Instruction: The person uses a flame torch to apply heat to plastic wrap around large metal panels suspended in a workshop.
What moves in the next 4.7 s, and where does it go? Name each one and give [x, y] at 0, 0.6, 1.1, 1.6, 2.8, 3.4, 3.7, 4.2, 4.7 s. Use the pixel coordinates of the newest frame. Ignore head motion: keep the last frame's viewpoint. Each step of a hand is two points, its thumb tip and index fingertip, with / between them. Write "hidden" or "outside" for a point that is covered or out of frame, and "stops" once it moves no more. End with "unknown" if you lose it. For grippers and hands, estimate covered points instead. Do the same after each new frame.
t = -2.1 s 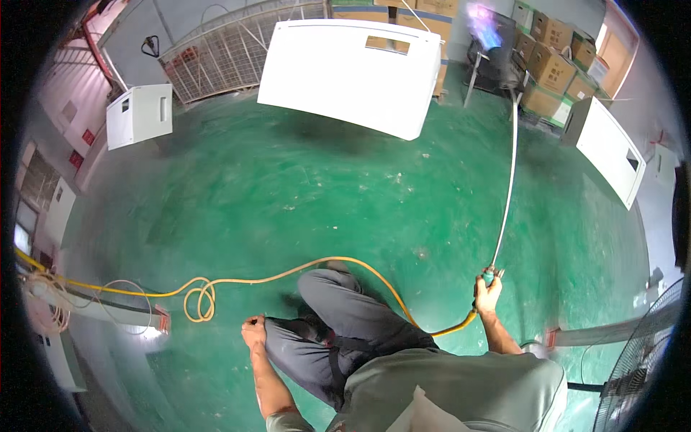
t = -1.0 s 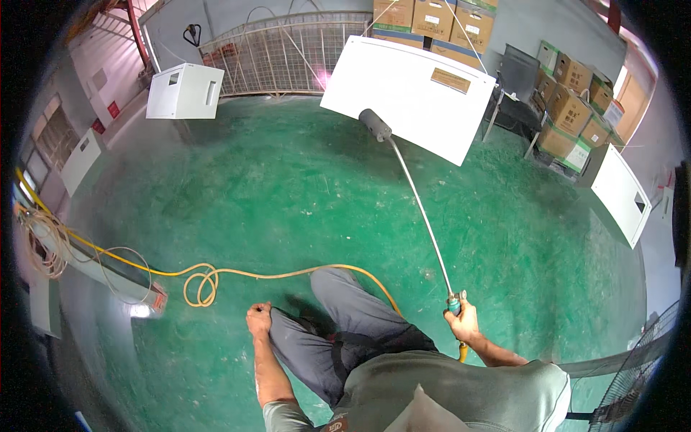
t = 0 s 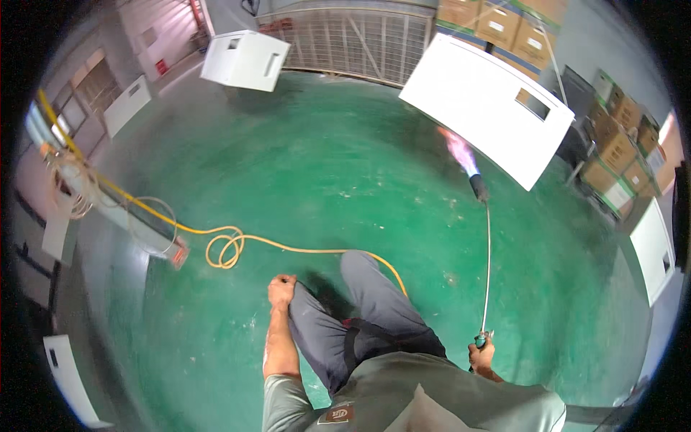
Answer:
long gas torch with yellow hose: [489, 257] [397, 207] [341, 147] [332, 128] [352, 139] [368, 143] [375, 139] [369, 127] [372, 128]
left hand: [293, 276]/[287, 279] [318, 290]/[296, 275] [306, 293]/[287, 284] [307, 288]/[289, 279] [306, 289]/[288, 280] stops
right hand: [471, 345]/[476, 339] [419, 282]/[419, 275] [371, 211]/[379, 210] [363, 189]/[367, 186] [379, 201]/[382, 199] [391, 207]/[394, 205] [394, 198]/[397, 199] [386, 177]/[390, 178] [385, 175]/[389, 176]

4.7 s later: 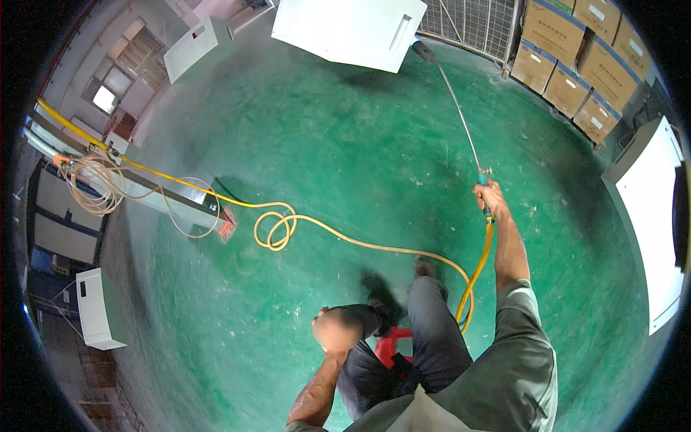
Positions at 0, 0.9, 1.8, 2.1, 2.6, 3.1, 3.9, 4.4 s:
long gas torch with yellow hose: [463, 121] [433, 180] [465, 181] [537, 148] [491, 209] [521, 101] [512, 136] [551, 94]
left hand: [356, 326]/[340, 312] [357, 322]/[339, 313] [354, 322]/[336, 312] [357, 322]/[338, 310] [356, 323]/[337, 310] [356, 321]/[337, 309] [364, 304]/[349, 290] [406, 129]/[392, 101]
right hand: [474, 188]/[478, 190] [446, 252]/[449, 248] [489, 294]/[497, 287] [535, 284]/[543, 275] [516, 325]/[525, 320] [556, 244]/[570, 230] [561, 263]/[576, 246] [596, 248]/[607, 224]

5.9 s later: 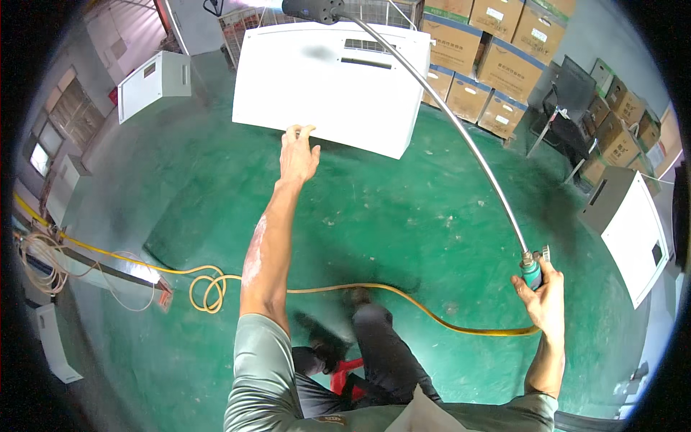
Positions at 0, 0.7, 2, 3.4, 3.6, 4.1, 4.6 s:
long gas torch with yellow hose: [462, 132] [482, 142] [481, 291] [542, 339] [569, 327] [588, 299] [606, 273]
left hand: [317, 149]/[312, 127] [346, 145]/[338, 140] [279, 385]/[280, 385] [274, 330]/[269, 330] [273, 336]/[268, 336] [278, 338]/[271, 338] [271, 340]/[265, 339]
right hand: [516, 279]/[526, 268] [518, 286]/[530, 277] [483, 392]/[486, 387] [487, 381]/[488, 384] [508, 354]/[507, 358] [530, 311]/[532, 318] [561, 285]/[563, 294]

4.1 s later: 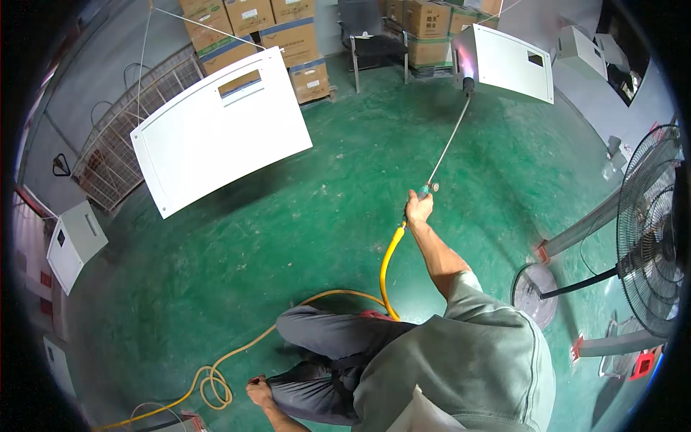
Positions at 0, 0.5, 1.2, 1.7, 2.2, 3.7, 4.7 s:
long gas torch with yellow hose: [452, 136] [450, 106] [464, 125] [483, 111] [471, 119] [384, 216] [181, 226]
left hand: [261, 375]/[258, 380] [259, 381]/[256, 384] [261, 381]/[256, 385] [261, 380]/[257, 384] [266, 385]/[264, 389] [265, 380]/[264, 384] [273, 386]/[260, 393]
right hand: [413, 190]/[422, 193] [421, 151]/[432, 154] [442, 171]/[448, 175] [459, 157]/[468, 159] [453, 213]/[460, 199] [446, 285]/[445, 277] [252, 260]/[252, 254]

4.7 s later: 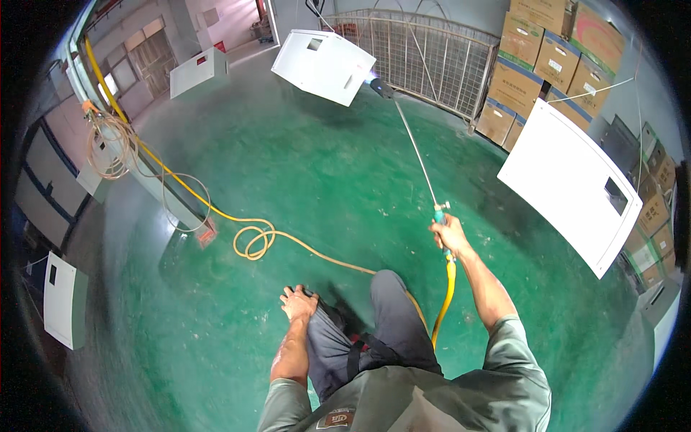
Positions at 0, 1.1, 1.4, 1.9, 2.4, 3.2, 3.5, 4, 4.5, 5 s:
long gas torch with yellow hose: [417, 151] [419, 162] [421, 159] [429, 167] [436, 170] [422, 162] [419, 186] [403, 180] [407, 191] [469, 173]
right hand: [431, 227]/[434, 224] [430, 232]/[433, 229] [432, 230]/[436, 227] [435, 238]/[438, 239] [440, 233]/[442, 234] [430, 216]/[433, 216] [427, 247]/[430, 247] [411, 246]/[415, 243] [426, 272]/[431, 269] [486, 269]/[491, 265]

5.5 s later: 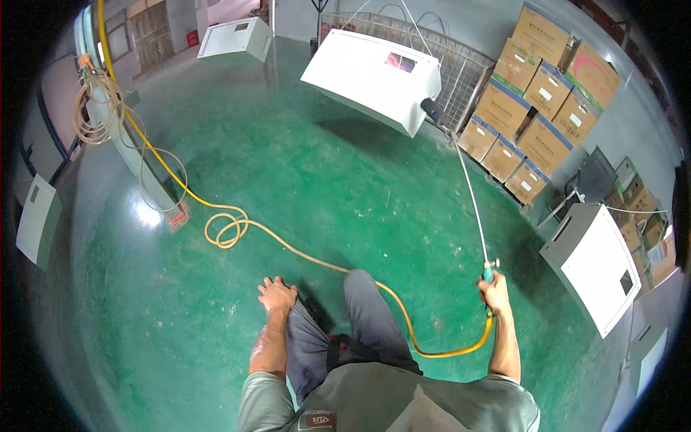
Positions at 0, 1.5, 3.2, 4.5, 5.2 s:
long gas torch with yellow hose: [472, 192] [450, 197] [525, 296] [537, 290] [533, 316]
right hand: [477, 283]/[482, 281] [470, 292]/[480, 289] [458, 282]/[459, 290] [487, 284]/[487, 289] [481, 306]/[480, 311]

